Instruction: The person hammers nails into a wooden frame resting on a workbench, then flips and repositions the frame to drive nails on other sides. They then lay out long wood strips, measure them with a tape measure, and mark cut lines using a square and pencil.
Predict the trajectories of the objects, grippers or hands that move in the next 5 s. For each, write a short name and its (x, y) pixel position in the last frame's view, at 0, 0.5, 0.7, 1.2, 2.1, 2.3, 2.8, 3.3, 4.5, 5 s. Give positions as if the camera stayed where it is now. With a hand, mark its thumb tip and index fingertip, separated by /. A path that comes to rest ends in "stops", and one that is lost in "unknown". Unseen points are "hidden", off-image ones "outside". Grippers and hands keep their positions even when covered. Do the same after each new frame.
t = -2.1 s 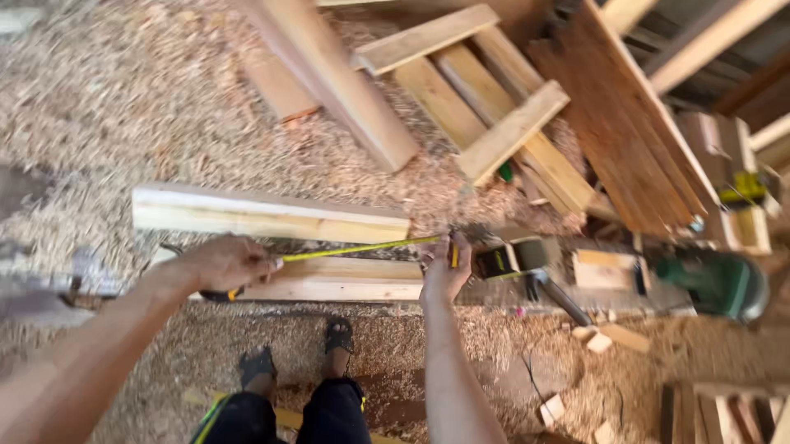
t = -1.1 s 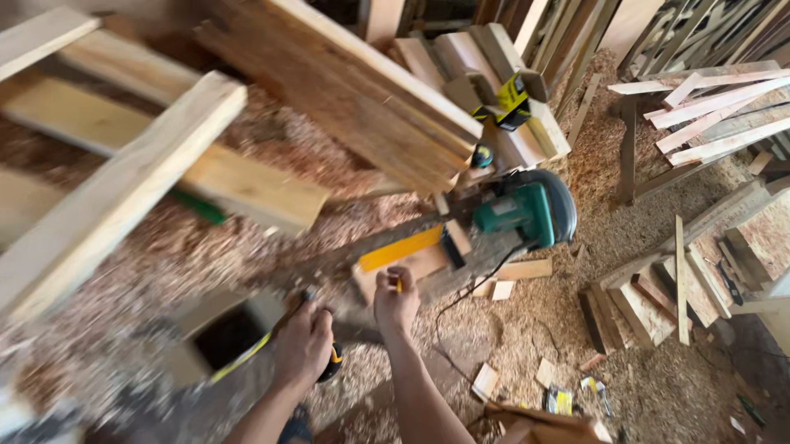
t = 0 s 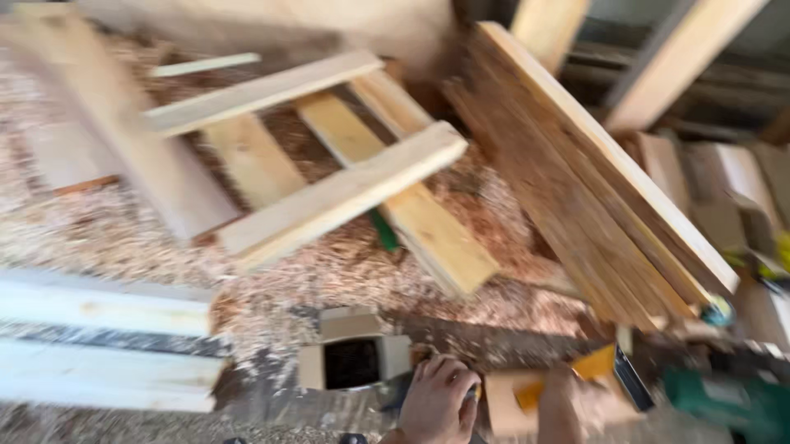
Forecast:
black and yellow tape measure: (470, 393) (444, 387) stops
yellow pencil: hidden hidden hidden (162, 410) (114, 420) (91, 427) (138, 437) (147, 375) (92, 405) (160, 411)
yellow try square with black handle: (580, 372) (602, 331) (514, 325) (147, 343) (61, 376) (70, 380) (58, 389) (38, 389) (69, 382) (149, 375)
long pale wood strip: (86, 303) (86, 303) (86, 303) (68, 303) (6, 348) (42, 345) (43, 346) (29, 346) (54, 348) (40, 346)
left hand: (471, 400)/(471, 385) (383, 387)/(391, 375) (195, 338)/(202, 301) (62, 326)/(100, 281) (40, 352)/(65, 285) (92, 336)/(113, 299) (98, 329)/(121, 297) (89, 335)/(103, 295) (108, 332)/(122, 294) (57, 373)/(84, 324)
right hand: (571, 369)/(602, 383) (583, 328)/(605, 337) (490, 331)/(509, 332) (156, 371)/(184, 353) (106, 399)/(137, 379) (89, 403)/(119, 382) (140, 401)/(153, 386) (137, 367)/(152, 351) (75, 398)/(112, 382) (138, 411)/(172, 392)

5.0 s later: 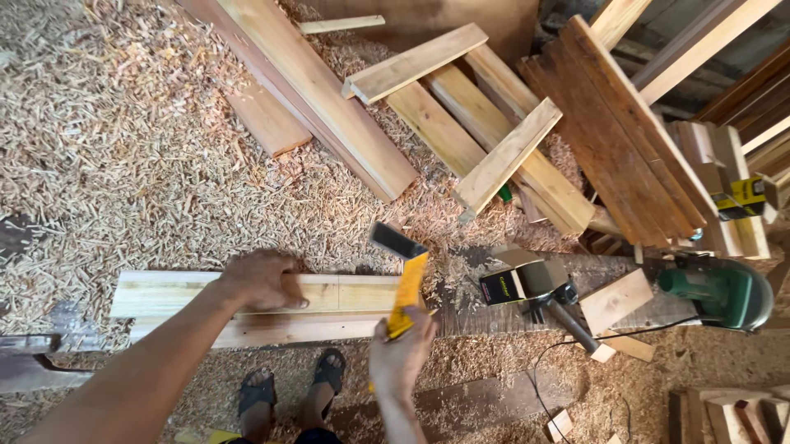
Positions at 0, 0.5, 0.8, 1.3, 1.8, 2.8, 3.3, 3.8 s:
yellow pencil: (401, 328) hidden hidden hidden hidden hidden hidden (330, 327)
yellow try square with black handle: (405, 300) (407, 285) (429, 325) (429, 339) (439, 291) (337, 286) (330, 291) (329, 290)
long pale wood strip: (265, 294) (256, 317) (265, 319) (262, 322) (268, 269) (265, 274) stops
long pale wood strip: (280, 329) (280, 329) (280, 329) (280, 329) (281, 295) stops
left hand: (307, 311)/(294, 272) (305, 328)/(310, 276) (300, 346)/(307, 284) (275, 346)/(321, 304) (290, 303)/(322, 245) (314, 303)/(310, 249) (318, 259)/(304, 222) (315, 258)/(308, 223)
right hand: (382, 331)/(403, 314) (388, 308)/(408, 298) (407, 329)/(413, 336) (412, 331)/(416, 345) (420, 289)/(427, 304) (329, 317)/(350, 282) (320, 321)/(341, 287) (318, 324)/(341, 294)

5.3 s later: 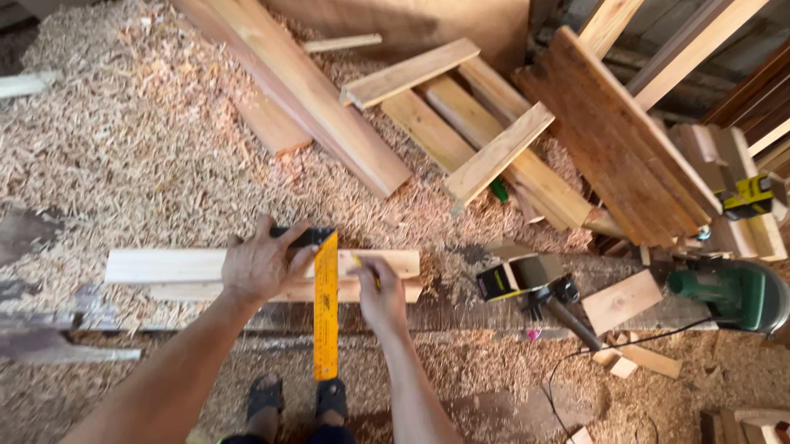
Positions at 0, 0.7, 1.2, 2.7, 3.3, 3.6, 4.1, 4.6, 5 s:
yellow pencil: (369, 274) hidden hidden (447, 305) (373, 329) (401, 326) (377, 303) (374, 300) (369, 295)
yellow try square with black handle: (326, 296) (396, 272) (409, 292) (429, 279) (349, 309) (347, 318) stops
left hand: (313, 249)/(306, 221) (321, 274)/(311, 222) (313, 311)/(327, 267) (324, 328)/(332, 279) (348, 283)/(324, 257) stops
right hand: (362, 273)/(355, 263) (389, 295)/(380, 304) (402, 304)/(394, 310) (404, 306)/(423, 308) (345, 343)/(353, 343) (389, 343)/(379, 326) (381, 325)/(381, 299) (379, 320)/(377, 297) (374, 313)/(371, 291)

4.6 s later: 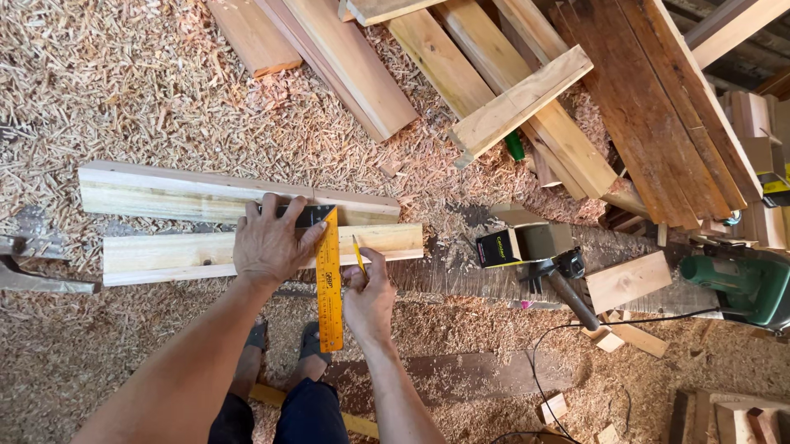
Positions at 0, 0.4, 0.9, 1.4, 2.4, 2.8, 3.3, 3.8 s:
yellow pencil: (358, 255) (353, 250) (363, 301) hidden hidden hidden hidden hidden
yellow try square with black handle: (328, 271) (328, 271) (330, 273) (415, 272) (333, 287) (335, 282) (331, 287) (330, 288)
left hand: (325, 226)/(303, 201) (327, 229)/(303, 202) (327, 231)/(305, 203) (302, 295)/(317, 233) (285, 282)/(338, 247) (280, 280)/(337, 246) (292, 283)/(339, 254) (280, 287)/(340, 251)
right hand: (361, 278)/(362, 252) (357, 270)/(356, 246) (373, 314)/(370, 308) (407, 287)/(397, 289) (325, 316)/(325, 319) (327, 320)/(327, 327) (325, 316)/(326, 318) (327, 314)/(325, 321)

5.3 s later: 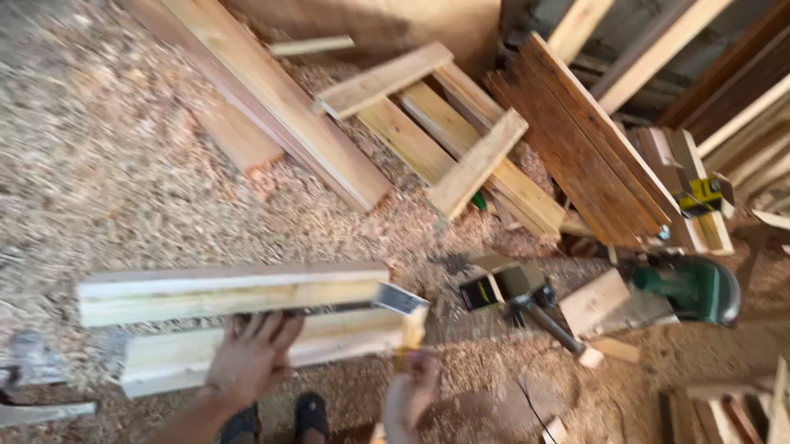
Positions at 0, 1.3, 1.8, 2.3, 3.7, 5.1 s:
yellow pencil: hidden (485, 226) (491, 203) hidden hidden (478, 147)
yellow try square with black handle: (409, 339) (475, 227) (480, 207) (508, 149) (458, 155) (480, 165)
long pale wood strip: (267, 349) hidden hidden (250, 304) stops
wooden frame: (423, 123) (425, 122) (428, 119) (436, 123) (454, 107) (458, 108)
left hand: (295, 368)/(305, 310) (455, 214)/(432, 169) (449, 204)/(438, 155) (457, 216)/(430, 159) (419, 160)/(472, 103) (433, 158)/(481, 116)
right hand: (412, 355)/(406, 351) (479, 235)/(475, 237) (489, 211)/(483, 212) (510, 155)/(500, 149) (459, 170)/(459, 170) (480, 154)/(474, 137)

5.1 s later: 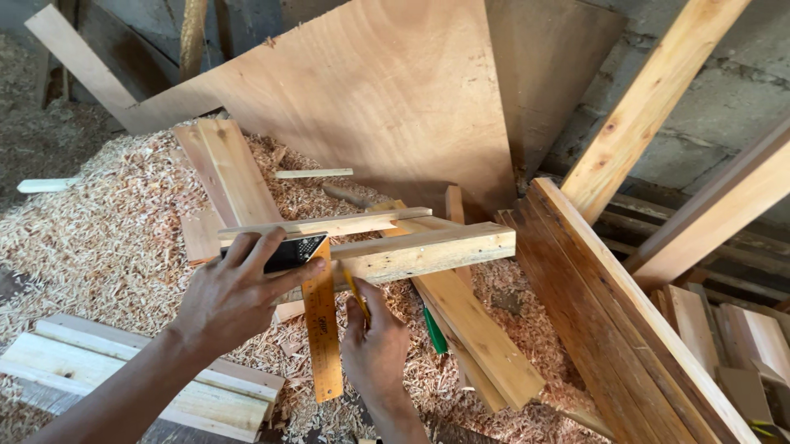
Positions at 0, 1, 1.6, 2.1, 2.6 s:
yellow pencil: (354, 291) hidden hidden hidden (453, 254)
yellow try square with black handle: (320, 311) (421, 308) (439, 360) (440, 356) (426, 258)
wooden frame: (368, 247) (355, 278) (351, 296) (358, 270) (340, 233)
left hand: (263, 293)/(326, 262) (266, 344)/(313, 287) (293, 266)/(280, 234) (294, 242)/(279, 217) (306, 216)/(287, 149)
right hand: (353, 299)/(354, 280) (419, 322)/(419, 309) (438, 356)/(415, 355) (432, 344)/(422, 343) (441, 255)/(448, 240)

